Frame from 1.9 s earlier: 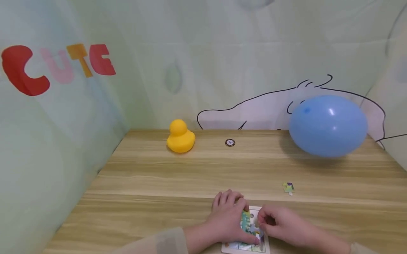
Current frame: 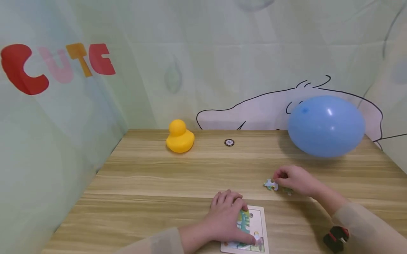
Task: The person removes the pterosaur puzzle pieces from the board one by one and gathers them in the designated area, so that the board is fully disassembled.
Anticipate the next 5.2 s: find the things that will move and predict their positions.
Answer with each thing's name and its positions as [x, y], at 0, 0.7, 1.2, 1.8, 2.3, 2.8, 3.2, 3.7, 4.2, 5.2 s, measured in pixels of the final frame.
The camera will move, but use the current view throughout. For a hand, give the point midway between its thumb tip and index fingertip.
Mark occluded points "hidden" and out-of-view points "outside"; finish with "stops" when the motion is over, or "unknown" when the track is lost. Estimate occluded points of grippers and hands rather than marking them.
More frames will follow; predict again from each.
green, brown and white puzzle piece: [258, 244] [258, 244] [258, 244] [258, 244] [258, 244] [256, 240] [256, 239] [255, 238] [257, 224] [258, 184]
left hand: [244, 223] [239, 223] [240, 223] [238, 223] stops
right hand: [266, 179] [266, 180] [266, 184] [261, 188] [249, 210] [245, 234] [245, 234] [246, 234] [250, 216] [250, 178]

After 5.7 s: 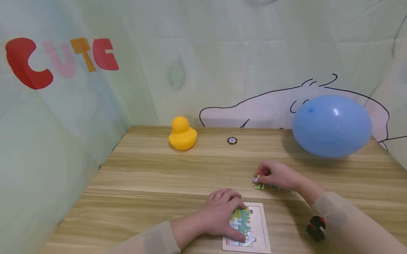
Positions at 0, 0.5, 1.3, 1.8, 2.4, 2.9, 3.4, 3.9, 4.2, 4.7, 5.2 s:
left hand: [238, 220] [238, 220] [238, 219] [234, 210] [230, 217] stops
right hand: [250, 177] [248, 177] [249, 181] [243, 201] [243, 208] stops

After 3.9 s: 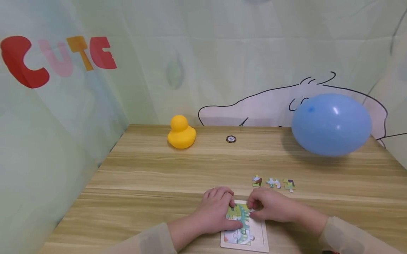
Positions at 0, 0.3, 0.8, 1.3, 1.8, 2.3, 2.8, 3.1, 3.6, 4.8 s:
lime green puzzle piece: [242, 209] [242, 209] [242, 209] [241, 208] [241, 209] [241, 209] [241, 209] [240, 210] [240, 202] [258, 184]
right hand: [242, 210] [241, 208] [241, 208] [241, 209] [239, 207] [239, 207] [236, 206] [235, 207] [236, 198] [254, 183]

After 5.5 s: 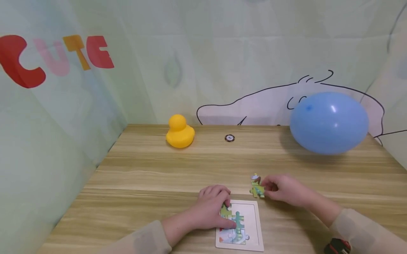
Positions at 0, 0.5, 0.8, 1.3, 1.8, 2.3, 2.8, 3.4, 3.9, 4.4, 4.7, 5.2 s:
white square puzzle board: [239, 224] [236, 225] [234, 225] [231, 224] stops
teal puzzle piece: [238, 219] [236, 220] [234, 220] [231, 219] stops
white puzzle piece with teal curve: [238, 236] [236, 237] [234, 237] [231, 236] stops
left hand: [225, 215] [222, 215] [220, 215] [217, 214] [216, 218] [216, 219] [216, 220] [217, 221] [217, 220] [215, 213] stops
right hand: [254, 189] [255, 189] [254, 190] [254, 194] [246, 198] [231, 211] [224, 217] stops

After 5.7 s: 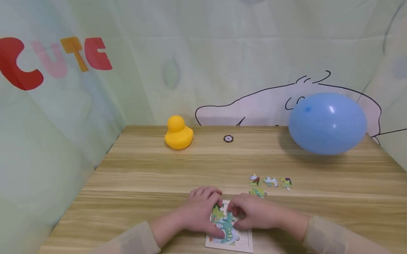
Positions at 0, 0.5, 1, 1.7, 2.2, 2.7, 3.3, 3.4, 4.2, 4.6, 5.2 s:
teal puzzle piece: [228, 221] [228, 221] [228, 220] [245, 213] [263, 203] [273, 199] stops
right hand: [224, 217] [224, 217] [224, 215] [239, 205] [256, 198] [265, 193] [267, 192] [266, 192] [261, 196] [248, 204] [228, 227]

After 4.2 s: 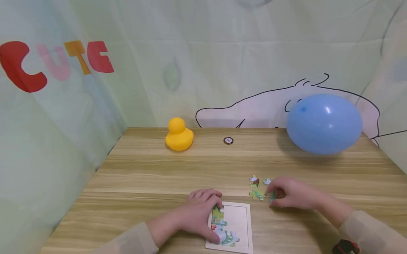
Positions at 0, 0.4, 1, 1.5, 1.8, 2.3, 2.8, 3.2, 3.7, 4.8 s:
white puzzle piece with teal curve: [228, 238] [228, 238] [228, 238] [230, 237] [230, 237] [229, 236] [230, 234] [235, 227] [250, 212] [290, 196]
right hand: [261, 197] [248, 205] [228, 227] [226, 237] [226, 236] [225, 235] [223, 231] [228, 224] [244, 208] [282, 192]

